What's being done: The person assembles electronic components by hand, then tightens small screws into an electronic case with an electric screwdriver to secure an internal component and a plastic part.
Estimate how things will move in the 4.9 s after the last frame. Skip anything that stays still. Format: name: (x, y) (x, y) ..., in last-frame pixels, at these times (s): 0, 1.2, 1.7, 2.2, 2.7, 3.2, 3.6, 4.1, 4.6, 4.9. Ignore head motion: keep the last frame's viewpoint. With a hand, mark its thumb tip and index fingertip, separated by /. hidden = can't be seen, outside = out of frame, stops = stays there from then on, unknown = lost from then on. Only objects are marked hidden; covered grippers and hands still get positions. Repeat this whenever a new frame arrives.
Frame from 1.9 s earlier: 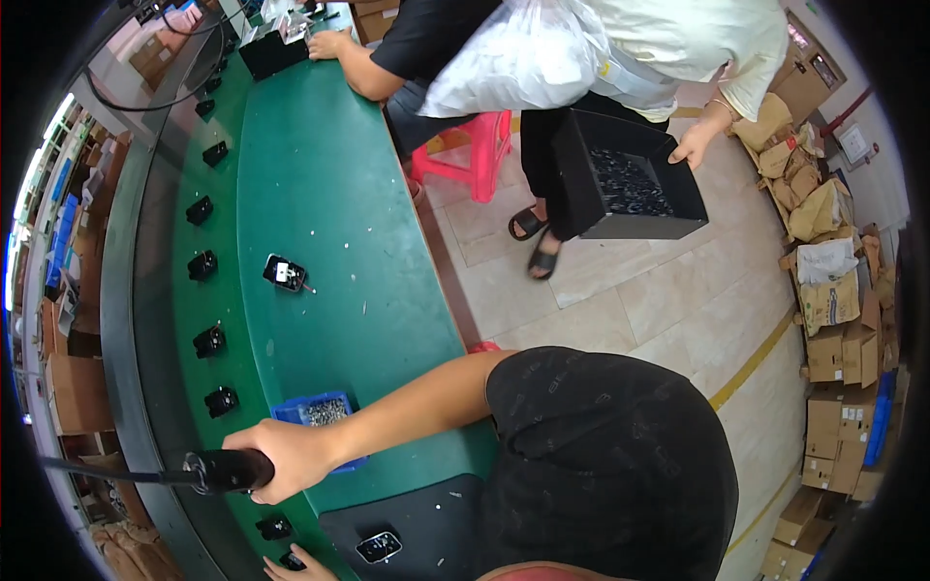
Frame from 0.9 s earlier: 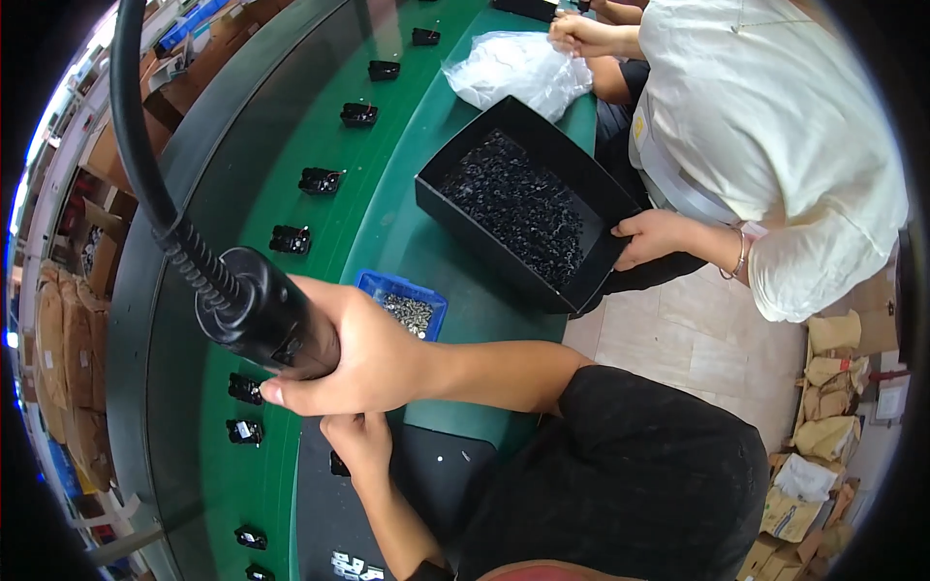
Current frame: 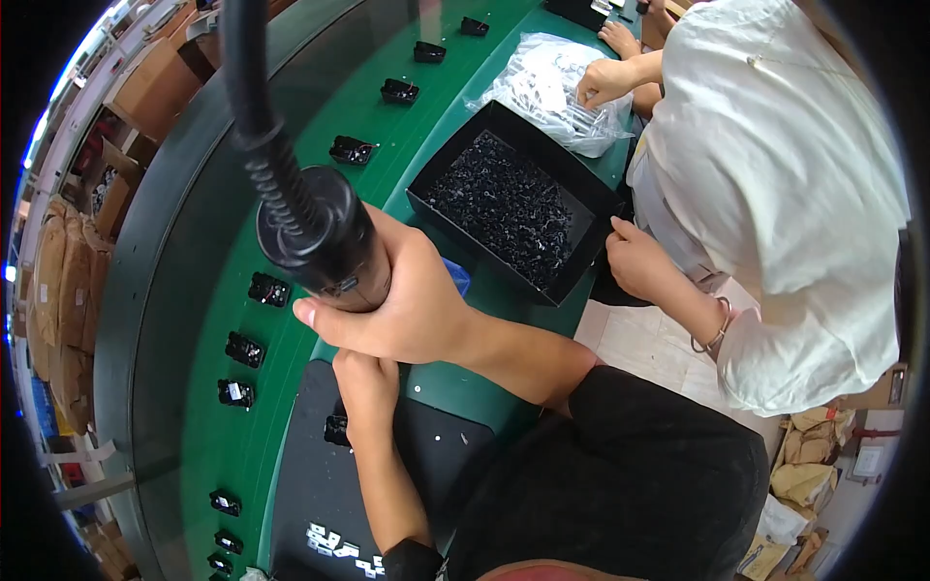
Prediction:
black electric screwdriver: (328, 244) (321, 388) (321, 389) (333, 420) (359, 380) (353, 377) (341, 363) (314, 392) stops
black electronic case: (337, 430) (337, 430) (337, 430) (337, 430) (337, 430) (337, 430) (337, 430) (337, 430) (354, 422) (355, 420)
small metal plate with hole: hidden hidden hidden hidden (392, 566) (357, 509) (361, 423) (349, 421) (357, 414) (357, 413)
left hand: (385, 336)/(376, 324) (398, 439)/(364, 416) (404, 437)/(370, 410) (414, 437)/(378, 415) (400, 562)/(397, 573) (364, 519)/(353, 518) (365, 430)/(354, 431) (377, 442)/(316, 414) (389, 429)/(331, 406) (389, 429)/(332, 405)
right hand: (310, 313)/(299, 239) (327, 416)/(267, 352) (336, 423)/(276, 358) (342, 440)/(287, 375) (350, 377)/(295, 328) (350, 376)/(292, 318) (340, 381)/(302, 314) (309, 409)/(278, 342) (306, 420)/(281, 362) (306, 415)/(285, 360)

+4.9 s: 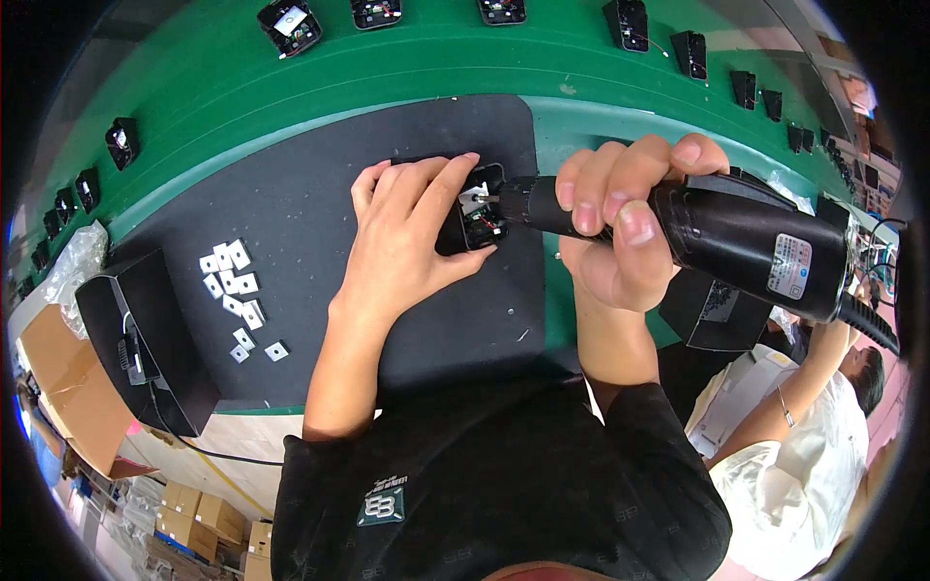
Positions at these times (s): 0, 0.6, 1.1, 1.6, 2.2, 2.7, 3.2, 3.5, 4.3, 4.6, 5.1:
black electric screwdriver: (683, 228) (680, 230) (751, 300) (795, 267) (767, 216) (793, 275) (761, 223) (767, 224) (755, 204) (756, 211) (765, 221)
black electronic case: (480, 208) (476, 205) (482, 170) outside outside stops
black electronic case: (376, 12) (376, 12) (376, 12) (376, 12) (346, 6) (414, 100) (464, 220) stops
small metal plate with hole: (474, 198) (471, 195) (475, 163) outside outside stops
small metal plate with hole: hidden hidden hidden hidden hidden hidden hidden hidden (258, 349) (279, 336) (319, 312)
left hand: (472, 247)/(473, 160) (474, 244)/(467, 158) (476, 209)/(477, 119) (524, 24)/outside (319, 48)/outside (373, 154)/(379, 52) (388, 279)/(359, 203) (274, 324)/(220, 306) (267, 350)/(246, 335) (261, 345)/(249, 342) (310, 323)/(298, 314)
right hand: (619, 208)/(690, 140) (603, 215)/(675, 164) (716, 300)/(802, 188) (794, 240)/(822, 213) (739, 163)/(775, 168) (779, 225)/(808, 224) (729, 186)/(762, 179) (732, 188)/(764, 180) (736, 176)/(764, 163) (725, 179)/(759, 169) (732, 188)/(764, 177)

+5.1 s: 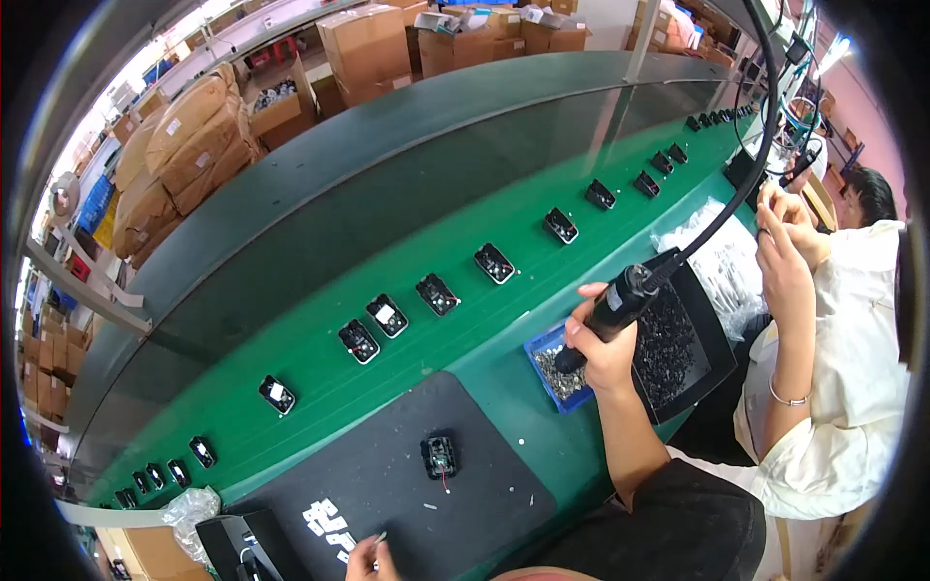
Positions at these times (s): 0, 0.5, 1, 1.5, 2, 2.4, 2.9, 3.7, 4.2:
black electric screwdriver: (610, 312) (614, 317) (612, 353) (534, 387) (511, 413) (529, 412) (515, 422) (458, 420) (449, 419)
small metal plate with hole: (381, 537) (391, 512) (440, 454) (437, 446) (437, 447) (437, 447) (437, 447) (444, 447) (444, 446)
left hand: (377, 546)/(367, 541) (390, 520)/(383, 517) (435, 467)/(426, 455) (435, 456)/(426, 431) (487, 476)/(471, 461) (480, 479)/(471, 456) (481, 482)/(469, 451) (457, 480)/(437, 427) (461, 473)/(440, 428)
right hand: (566, 324)/(583, 289) (596, 312)/(604, 270) (619, 345)/(612, 284) (537, 400)/(521, 334) (542, 428)/(516, 367) (563, 426)/(543, 363) (538, 448)/(524, 380) (475, 442)/(452, 388) (461, 442)/(445, 388)

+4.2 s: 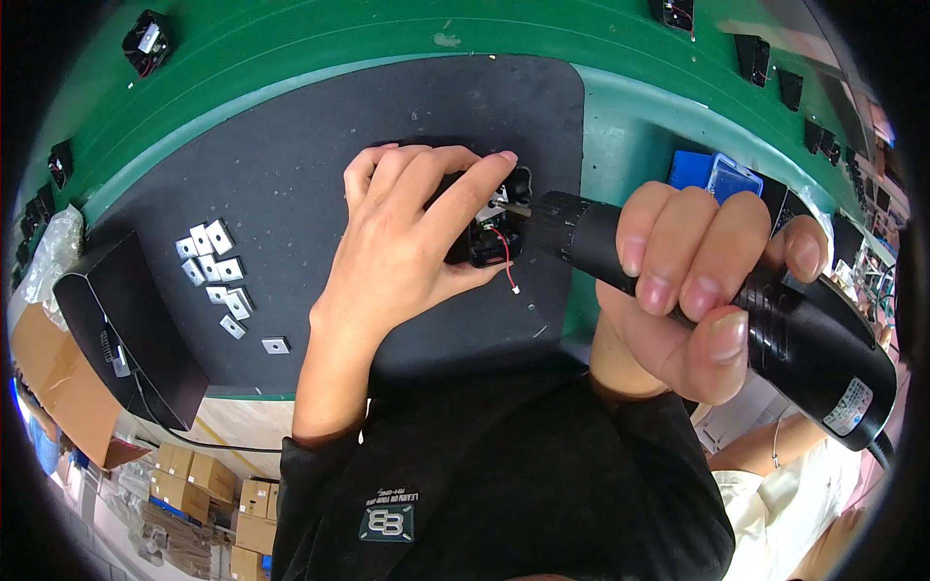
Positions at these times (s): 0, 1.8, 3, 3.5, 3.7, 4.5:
black electric screwdriver: (727, 290) (805, 348) (800, 339) (742, 307) (742, 307) (767, 338)
black electronic case: (494, 215) (256, 76) (235, 7) stops
black electronic case: outside outside (497, 205) (527, 204) stops
small metal plate with hole: (493, 203) (249, 60) outside stops
small metal plate with hole: (275, 346) (275, 346) (275, 346) (275, 346) (275, 346) (449, 252)
left hand: (479, 252)/(506, 166) (306, 115)/(277, 25) (526, 279)/(569, 211) (250, 345)/(235, 335) (268, 352)/(239, 334) (430, 259)/(424, 245)
right hand: (715, 374)/(817, 261) (797, 361)/(873, 284) (805, 336)/(843, 289) (706, 285)/(762, 240) (749, 305)/(789, 248) (761, 360)/(805, 295)

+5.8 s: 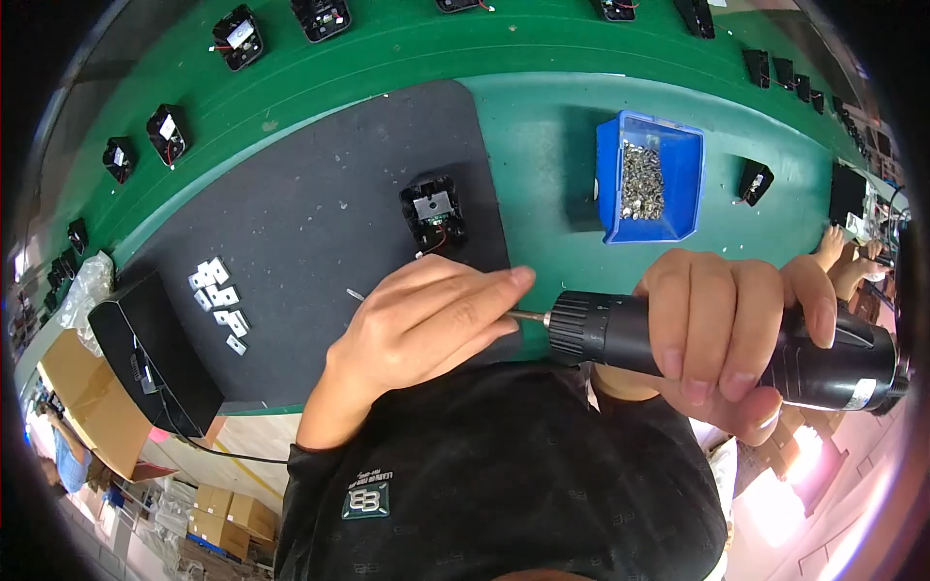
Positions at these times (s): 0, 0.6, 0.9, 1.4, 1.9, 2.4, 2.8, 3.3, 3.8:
black electric screwdriver: (727, 346) (710, 359) (707, 376) (695, 398) (692, 416) (694, 382) (614, 271) (589, 249) (586, 258)
left hand: (514, 329)/(511, 282) (512, 383)/(484, 330) (501, 401)/(483, 336) (486, 422)/(481, 341) (469, 445)/(473, 357) (465, 396)/(423, 291) (438, 269)/(425, 175) stops
right hand: (742, 433)/(826, 326) (760, 446)/(821, 348) (759, 468)/(824, 380) (759, 492)/(818, 417) (759, 507)/(813, 449) (743, 488)/(815, 414) (581, 342)/(677, 228) (551, 305)/(625, 217) (549, 313)/(648, 206)

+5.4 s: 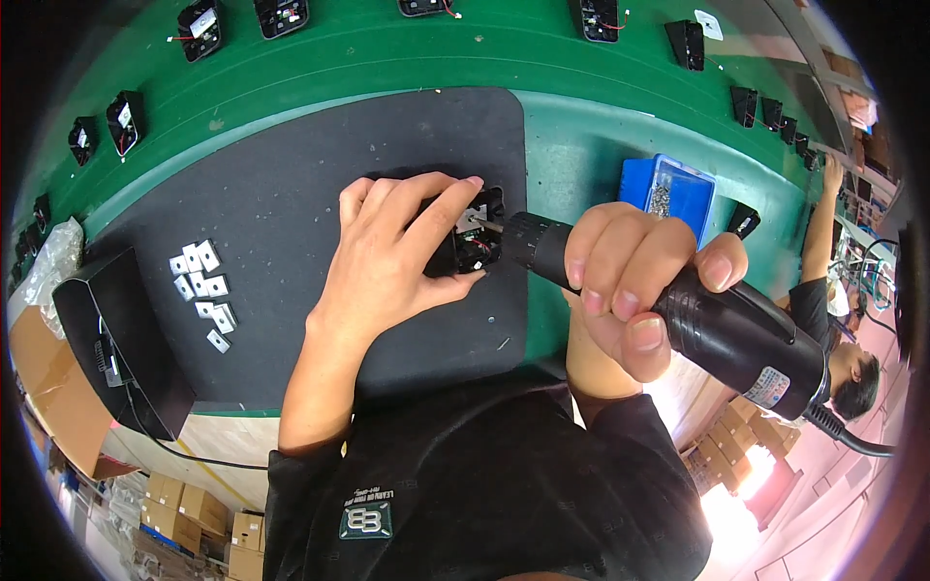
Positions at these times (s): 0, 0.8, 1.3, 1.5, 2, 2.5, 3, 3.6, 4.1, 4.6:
black electric screwdriver: (679, 302) (675, 334) (776, 355) (774, 346) (787, 306) (768, 265) (775, 291) (772, 320) (770, 331) (768, 340)
black electronic case: (475, 231) (473, 226) (514, 9) outside stops
black electronic case: (282, 15) (282, 15) (282, 15) (282, 15) (301, 47) (448, 214) stops
small metal plate with hole: (471, 219) (476, 212) (513, 3) outside stops
small metal plate with hole: hidden hidden hidden hidden hidden hidden hidden (215, 266) (411, 237) (442, 214)
left hand: (453, 274)/(472, 185) (467, 264)/(481, 181) (494, 44)/outside (461, 42)/outside (273, 100)/outside (396, 271)/(378, 177) (213, 276)/(178, 261) (223, 274)/(209, 271) (408, 250)/(397, 229) (434, 226)/(420, 214)
right hand: (632, 345)/(723, 275) (566, 301)/(650, 294) (790, 367)/(823, 329) (788, 361)/(818, 338) (789, 292)/(824, 279) (755, 227)/(791, 225) (789, 290)/(789, 283) (790, 324)/(819, 284) (787, 343)/(818, 328) (784, 358)/(816, 337)

